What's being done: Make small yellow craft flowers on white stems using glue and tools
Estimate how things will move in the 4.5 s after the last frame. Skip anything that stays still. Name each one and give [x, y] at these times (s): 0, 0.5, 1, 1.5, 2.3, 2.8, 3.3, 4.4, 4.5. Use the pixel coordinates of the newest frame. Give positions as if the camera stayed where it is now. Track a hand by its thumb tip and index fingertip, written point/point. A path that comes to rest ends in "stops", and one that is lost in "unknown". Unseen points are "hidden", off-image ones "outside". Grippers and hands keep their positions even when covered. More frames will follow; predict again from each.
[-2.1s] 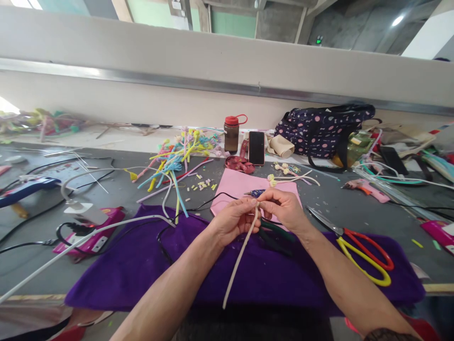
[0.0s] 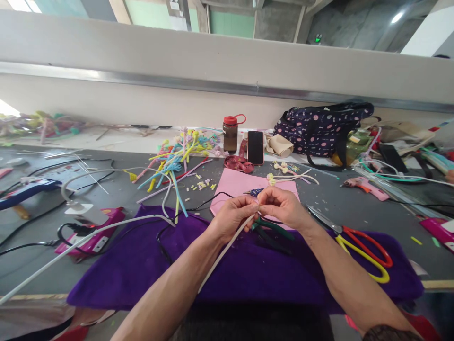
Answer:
white pipe-cleaner stem with bud: [226, 249] [233, 256] [256, 261] [230, 239] [252, 200] [255, 203] hidden [241, 251] [245, 249]
right hand: [259, 209]/[261, 205] [260, 199]/[259, 196] [258, 202]/[256, 201] [256, 202]/[253, 200] [258, 200]/[254, 200] [258, 199]/[255, 200] [256, 201]/[256, 201] [257, 196]/[253, 199] [255, 197]/[253, 200]

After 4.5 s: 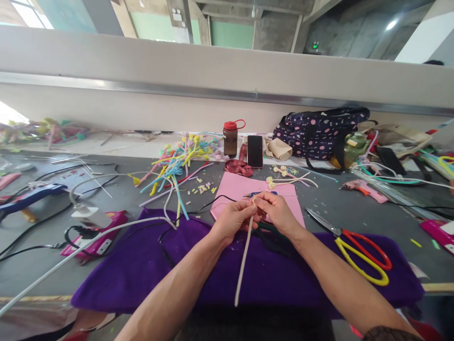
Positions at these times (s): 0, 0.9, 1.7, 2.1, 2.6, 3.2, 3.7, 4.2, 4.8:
white pipe-cleaner stem with bud: [245, 251] [261, 242] [244, 253] [246, 254] [237, 250] [237, 252] [244, 252] [243, 249] [251, 257]
left hand: [259, 206]/[258, 214] [265, 212]/[267, 221] [256, 207]/[258, 212] [258, 208]/[259, 213] [259, 209]/[256, 214] [260, 211]/[261, 222] [263, 212]/[259, 219] [257, 206]/[256, 213] [257, 207]/[253, 208]
right hand: [255, 200]/[253, 203] [266, 190]/[263, 195] [258, 196]/[254, 201] [256, 202]/[255, 202] [255, 201]/[256, 208] [256, 201]/[258, 208] [258, 198]/[258, 207] [255, 200]/[256, 207] [252, 212]/[255, 218]

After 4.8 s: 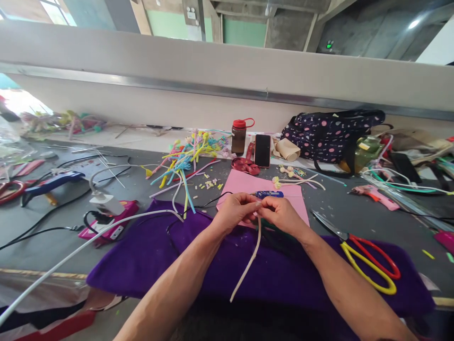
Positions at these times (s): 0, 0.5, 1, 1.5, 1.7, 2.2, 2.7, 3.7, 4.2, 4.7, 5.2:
white pipe-cleaner stem with bud: [255, 253] [254, 254] [255, 253] [263, 253] [263, 251] [258, 249] [261, 250] [239, 247] [240, 243] [244, 246] [251, 240]
left hand: [263, 205]/[259, 206] [262, 206]/[259, 208] [261, 201]/[259, 209] [260, 200]/[256, 207] [260, 199]/[258, 205] [260, 198]/[254, 208] [252, 192]/[256, 200] [263, 204]/[263, 211] [265, 207]/[262, 212] [267, 210]/[266, 217] [269, 214]/[266, 223]
right hand: [258, 210]/[260, 216] [257, 213]/[258, 219] [256, 209]/[262, 218] [255, 208]/[259, 216] [257, 206]/[261, 214] [255, 211]/[259, 218] [257, 210]/[261, 217] [261, 204]/[257, 202] [263, 203]/[260, 201] [263, 201]/[263, 203] [268, 195]/[268, 198]

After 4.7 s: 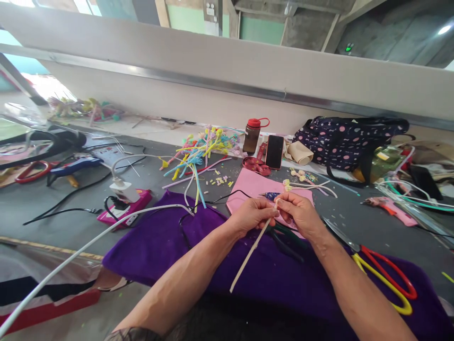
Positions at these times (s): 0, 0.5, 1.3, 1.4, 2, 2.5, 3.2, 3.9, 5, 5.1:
white pipe-cleaner stem with bud: [255, 245] [262, 239] [252, 238] [255, 243] [247, 239] [240, 242] [275, 206] [274, 206] [245, 224] [247, 231]
left hand: [281, 211]/[278, 218] [283, 216]/[278, 224] [282, 213]/[279, 211] [280, 209]/[275, 208] [278, 208]/[273, 212] [275, 201]/[269, 209] [278, 206]/[276, 217] [277, 205]/[275, 216] [265, 192]/[266, 199] [268, 197]/[269, 201]
right hand: [277, 201]/[275, 204] [282, 197]/[281, 199] [280, 199]/[279, 204] [276, 202]/[277, 206] [276, 204]/[273, 202] [281, 199]/[277, 196] [237, 181]/[233, 183] [227, 182]/[224, 184] [271, 192]/[268, 187] [276, 203]/[275, 196]

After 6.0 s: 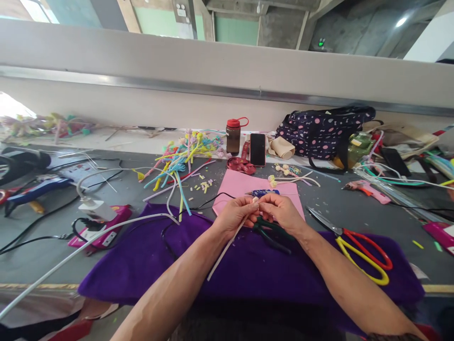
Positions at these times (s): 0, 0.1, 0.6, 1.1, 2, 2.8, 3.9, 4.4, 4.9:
right hand: [259, 205]/[259, 206] [260, 204]/[258, 206] [264, 200]/[261, 204] [264, 201]/[265, 205] [260, 206]/[261, 211] [262, 205]/[263, 210] [262, 201]/[261, 207] [285, 187]/[279, 194] [286, 195]/[289, 201]

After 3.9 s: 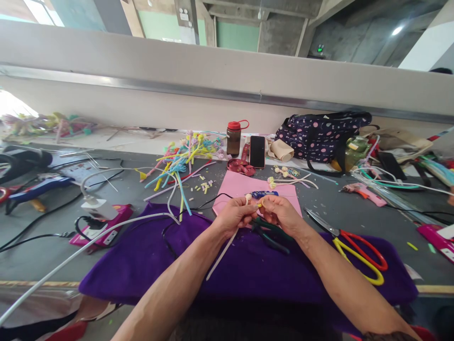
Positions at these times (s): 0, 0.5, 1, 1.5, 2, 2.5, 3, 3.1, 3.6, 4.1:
white pipe-cleaner stem with bud: [230, 242] [229, 239] [227, 238] [228, 241] [224, 237] [226, 240] [228, 245] [226, 247] [230, 257] [221, 261]
small yellow pipe-cleaner piece: [260, 206] [257, 202] [255, 199] [252, 196] [249, 194] [254, 198] [261, 212] [256, 219] [257, 237] [251, 239]
small blue glue gun with orange trigger: [266, 194] [266, 194] [266, 194] [269, 198] [289, 171] [284, 175] [277, 182] [282, 183] [291, 190] [288, 191]
left hand: [261, 206]/[256, 211] [258, 203]/[253, 206] [255, 199]/[252, 204] [259, 204]/[254, 207] [251, 197]/[246, 202] [254, 200]/[250, 206] [260, 212]/[257, 217] [257, 216]/[254, 221] [258, 235]/[253, 240] [250, 238]/[249, 244]
right hand: [262, 202]/[261, 208] [284, 188]/[278, 195] [285, 196]/[288, 203] [273, 207]/[278, 209] [296, 186]/[295, 185] [282, 194]/[279, 191] [278, 196]/[274, 193] [277, 197]/[273, 194] [276, 200]/[273, 197] [276, 200]/[273, 198]

